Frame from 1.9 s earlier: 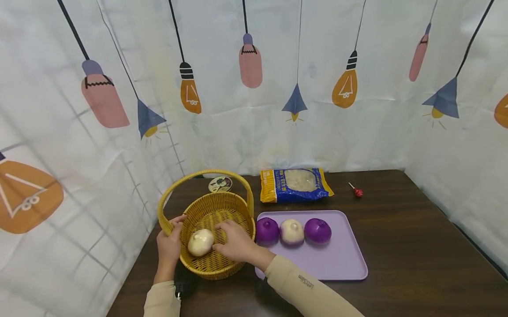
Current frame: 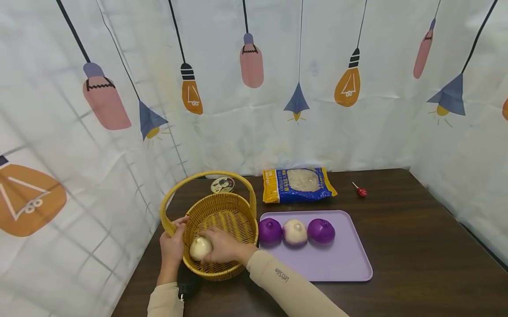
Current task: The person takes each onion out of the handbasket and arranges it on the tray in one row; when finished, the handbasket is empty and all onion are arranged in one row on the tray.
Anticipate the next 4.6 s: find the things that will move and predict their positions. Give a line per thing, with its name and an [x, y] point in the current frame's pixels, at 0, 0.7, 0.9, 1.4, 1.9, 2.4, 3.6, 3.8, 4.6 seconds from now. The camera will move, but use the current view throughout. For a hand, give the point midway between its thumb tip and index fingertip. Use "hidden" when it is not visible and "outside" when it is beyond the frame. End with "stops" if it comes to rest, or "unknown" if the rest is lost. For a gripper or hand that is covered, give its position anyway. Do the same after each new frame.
white onion: [201, 248] [204, 253] [206, 248] [215, 242] [228, 233] [245, 231] [308, 210] [318, 208] [345, 212]
right hand: [190, 252] [192, 257] [195, 252] [202, 243] [216, 235] [234, 233] [302, 211] [312, 209] [341, 211]

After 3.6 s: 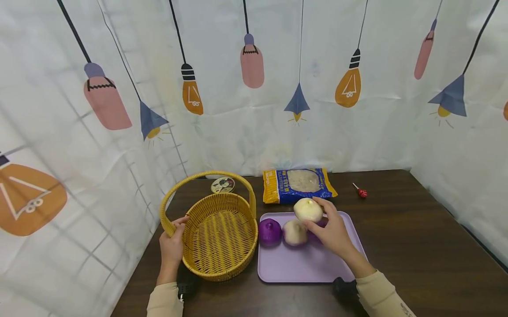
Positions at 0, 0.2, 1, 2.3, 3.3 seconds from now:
white onion: [308, 210] [318, 209] [345, 213] [354, 229] [349, 234]
right hand: [302, 211] [312, 209] [341, 212] [348, 231] [342, 234]

